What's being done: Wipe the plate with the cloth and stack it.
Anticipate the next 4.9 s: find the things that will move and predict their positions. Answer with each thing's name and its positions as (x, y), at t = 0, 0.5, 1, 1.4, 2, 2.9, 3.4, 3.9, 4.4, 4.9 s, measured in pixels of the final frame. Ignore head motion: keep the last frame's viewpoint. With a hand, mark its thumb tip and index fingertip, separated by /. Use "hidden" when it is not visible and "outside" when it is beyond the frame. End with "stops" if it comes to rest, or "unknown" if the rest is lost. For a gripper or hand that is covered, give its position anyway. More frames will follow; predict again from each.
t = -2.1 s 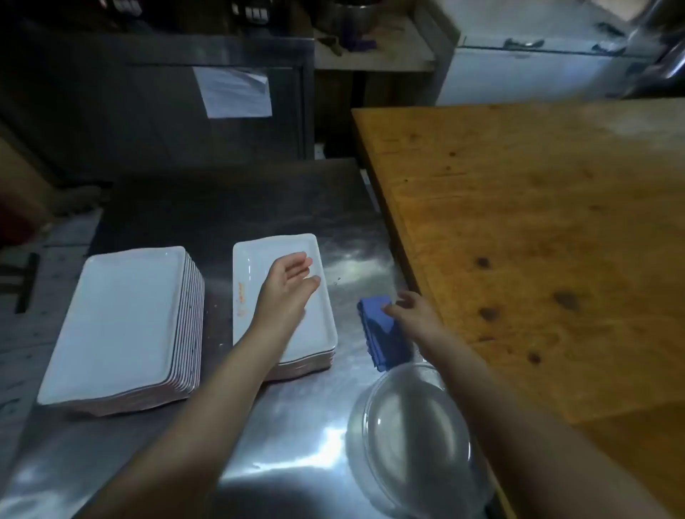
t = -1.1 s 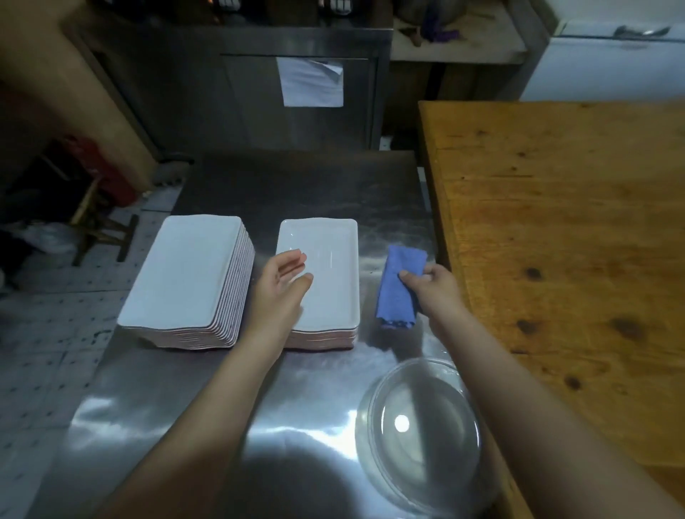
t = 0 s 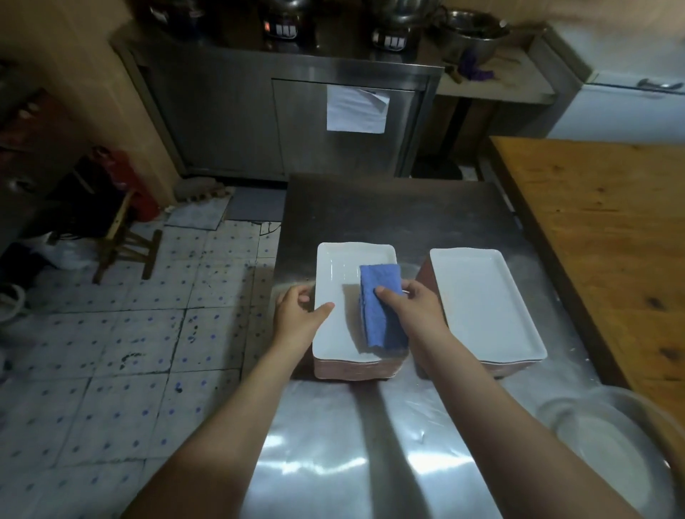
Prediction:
blue folded cloth: (382, 306) (398, 299) (338, 334) (336, 359) (323, 298) (341, 354) (335, 349) (334, 292) (303, 390) (303, 394)
white rectangular plate: (353, 301) (341, 301) (329, 309) (324, 324) (348, 341) (324, 336) (323, 340) (344, 350) (346, 337) (357, 341)
left hand: (331, 303)/(314, 289) (301, 292)/(301, 289) (297, 293)/(312, 301) (280, 306)/(297, 299) (270, 303)/(300, 315) (260, 295)/(294, 319) (258, 305)/(291, 329) (271, 309)/(301, 338) (271, 310)/(307, 318) (286, 311)/(320, 326)
right hand: (376, 285)/(383, 287) (393, 275)/(403, 279) (323, 305)/(344, 288) (334, 318)/(336, 268) (316, 269)/(324, 217) (340, 333)/(352, 274) (333, 317)/(347, 261) (333, 265)/(335, 214) (301, 384)/(305, 312) (295, 376)/(294, 306)

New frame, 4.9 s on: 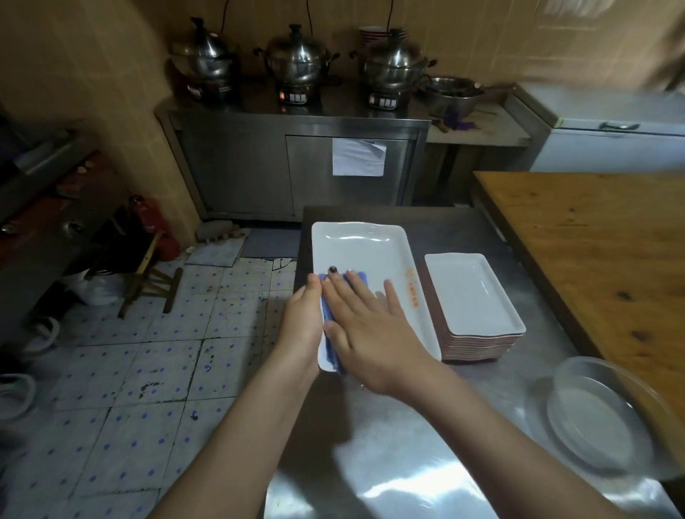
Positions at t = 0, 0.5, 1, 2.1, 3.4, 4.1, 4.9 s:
blue folded cloth: (335, 318) (342, 309) (372, 321) (427, 349) (364, 449) (382, 434) (389, 360)
white rectangular plate: (370, 295) (379, 322) (424, 346) (468, 459) (342, 446) (344, 454) (360, 434)
left hand: (319, 272)/(343, 281) (324, 283)/(345, 298) (358, 305)/(383, 313) (364, 376)/(399, 393) (285, 391)/(310, 389) (302, 423)/(310, 444) (318, 328)/(314, 354)
right hand: (327, 313)/(325, 268) (341, 303)/(343, 258) (373, 322)/(371, 273) (425, 368)/(417, 313) (353, 418)/(370, 418) (376, 415)/(382, 408) (386, 341)/(388, 340)

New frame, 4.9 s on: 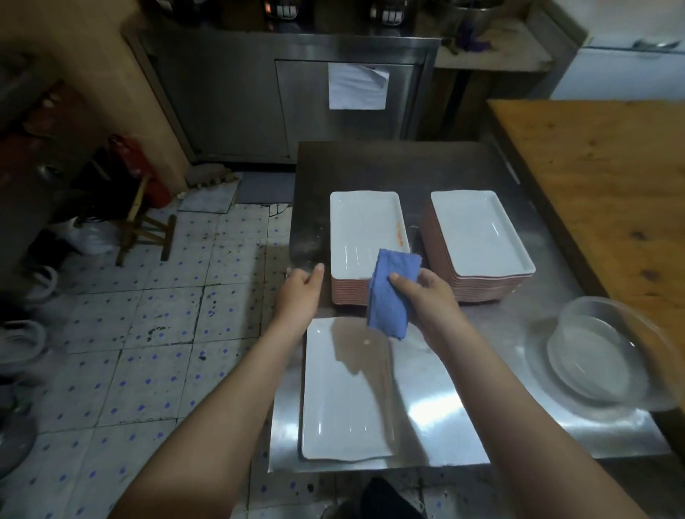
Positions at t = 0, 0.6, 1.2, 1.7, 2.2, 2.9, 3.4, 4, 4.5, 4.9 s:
blue folded cloth: (392, 293) (408, 240) (435, 233) (602, 283) outside outside (618, 256) (399, 281) (394, 261) (383, 223)
white rectangular plate: (367, 232) (372, 211) (380, 216) (522, 246) outside outside (670, 268) (459, 279) (426, 278) (454, 290)
left hand: (318, 264)/(315, 290) (326, 225)/(324, 233) (324, 219)/(323, 226) (431, 221)/(427, 229) (632, 201)/(620, 206) (666, 218)/(652, 219) (526, 228)/(524, 235) (354, 234)/(374, 236) (334, 233)/(363, 249) (361, 240)/(387, 246)
right hand: (389, 275)/(391, 274) (407, 220)/(409, 224) (439, 207)/(437, 214) (604, 258)/(595, 266) outside outside (620, 229)/(610, 236) (390, 261)/(383, 218) (391, 241)/(396, 195) (383, 201)/(380, 155)

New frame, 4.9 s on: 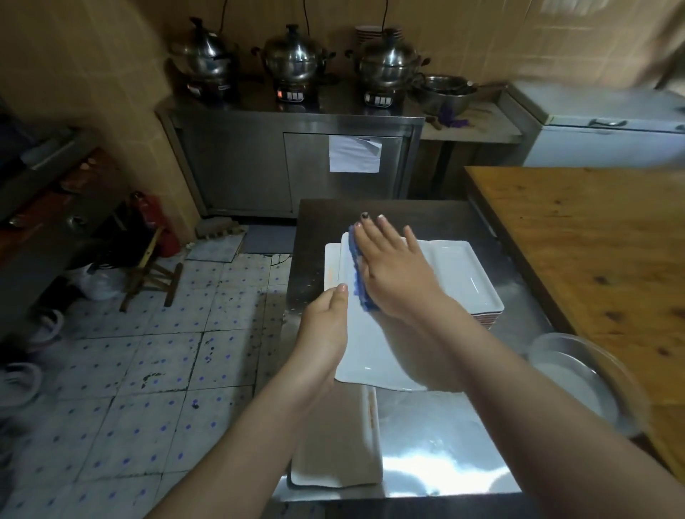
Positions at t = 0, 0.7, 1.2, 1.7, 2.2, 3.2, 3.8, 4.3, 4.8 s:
blue folded cloth: (362, 270) (371, 270) (350, 320) (343, 317) (351, 296) (341, 301) (344, 348) (361, 386) (357, 397)
white rectangular plate: (394, 311) (392, 307) (366, 291) (377, 303) (385, 317) (369, 316) (357, 343) (336, 407) (342, 411)
left hand: (341, 281)/(362, 287) (338, 279)/(359, 284) (311, 265)/(332, 272) (320, 274)/(342, 279) (327, 288)/(347, 295) (302, 292)/(326, 303) (294, 323)/(315, 326) (294, 390)/(303, 404) (299, 392)/(294, 414)
right hand: (361, 251)/(359, 216) (365, 255)/(374, 225) (348, 316)/(348, 272) (335, 315)/(340, 267) (345, 295)/(345, 255) (341, 294)/(347, 275) (330, 327)/(344, 326) (352, 374)/(359, 370) (347, 383)/(356, 379)

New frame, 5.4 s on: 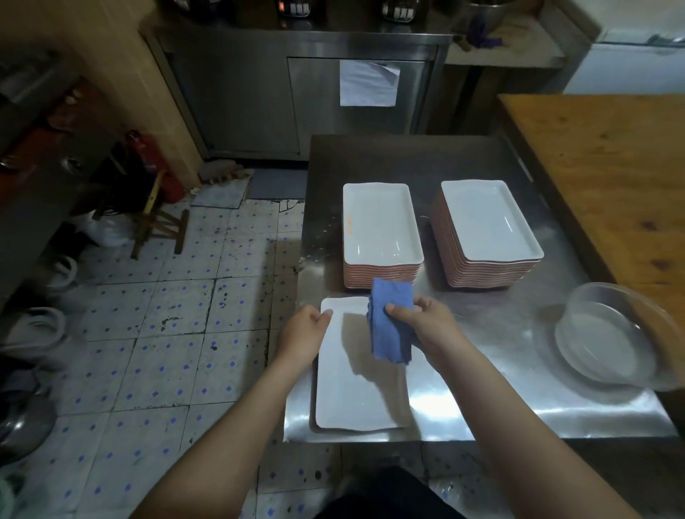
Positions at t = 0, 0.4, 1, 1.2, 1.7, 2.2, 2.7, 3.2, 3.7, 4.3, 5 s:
blue folded cloth: (391, 320) (407, 251) (416, 228) (418, 221) (402, 220) (371, 289) (400, 233) (430, 209) (448, 219) (435, 192) (465, 282)
white rectangular plate: (381, 224) (382, 213) (381, 211) (373, 208) (371, 220) (374, 273) (420, 274) (458, 268) (463, 272) (459, 268) (445, 261)
left hand: (328, 307)/(321, 323) (353, 217)/(341, 225) (337, 206)/(331, 215) (327, 202)/(321, 210) (333, 204)/(346, 218) (328, 231)/(352, 249) (350, 233)/(379, 263) (384, 229)/(411, 260) (390, 234)/(419, 261) (396, 235)/(428, 261) (378, 221)/(408, 251)
right hand: (384, 307)/(391, 305) (401, 233)/(408, 234) (410, 210)/(415, 214) (413, 202)/(417, 206) (392, 196)/(396, 193) (371, 268)/(374, 226) (405, 216)/(410, 178) (437, 209)/(443, 168) (450, 220)/(458, 178) (434, 202)/(445, 162) (467, 269)/(470, 214)

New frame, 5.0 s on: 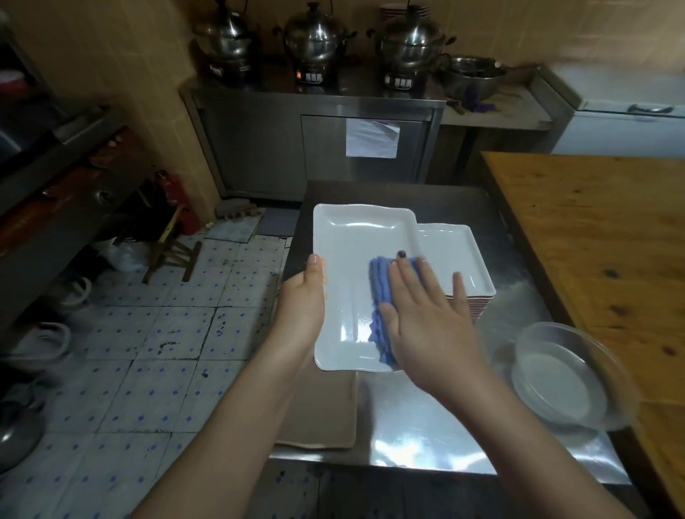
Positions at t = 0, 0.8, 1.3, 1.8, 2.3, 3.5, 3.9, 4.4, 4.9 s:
blue folded cloth: (383, 307) (353, 290) (345, 333) (330, 345) (342, 365) (365, 278) (383, 266) (402, 268) (521, 325)
white rectangular plate: (366, 288) (377, 308) (346, 315) (317, 355) (322, 388) (321, 397) stops
white rectangular plate: hidden hidden (334, 248) (334, 248) (334, 248) (334, 243) (331, 231) (316, 233) (435, 254)
left hand: (313, 252)/(339, 279) (320, 272)/(347, 293) (288, 281)/(315, 305) (264, 322)/(283, 342) (272, 355)/(278, 374) (327, 258)/(314, 262) (308, 244)/(305, 254) (295, 238)/(294, 248) (393, 239)/(390, 252)
right hand: (383, 296)/(391, 250) (354, 306)/(356, 260) (349, 316)/(345, 288) (333, 322)/(332, 316) (345, 347)/(346, 347) (366, 261)/(366, 261) (386, 250)/(385, 255) (409, 246)/(404, 254) (527, 300)/(524, 309)

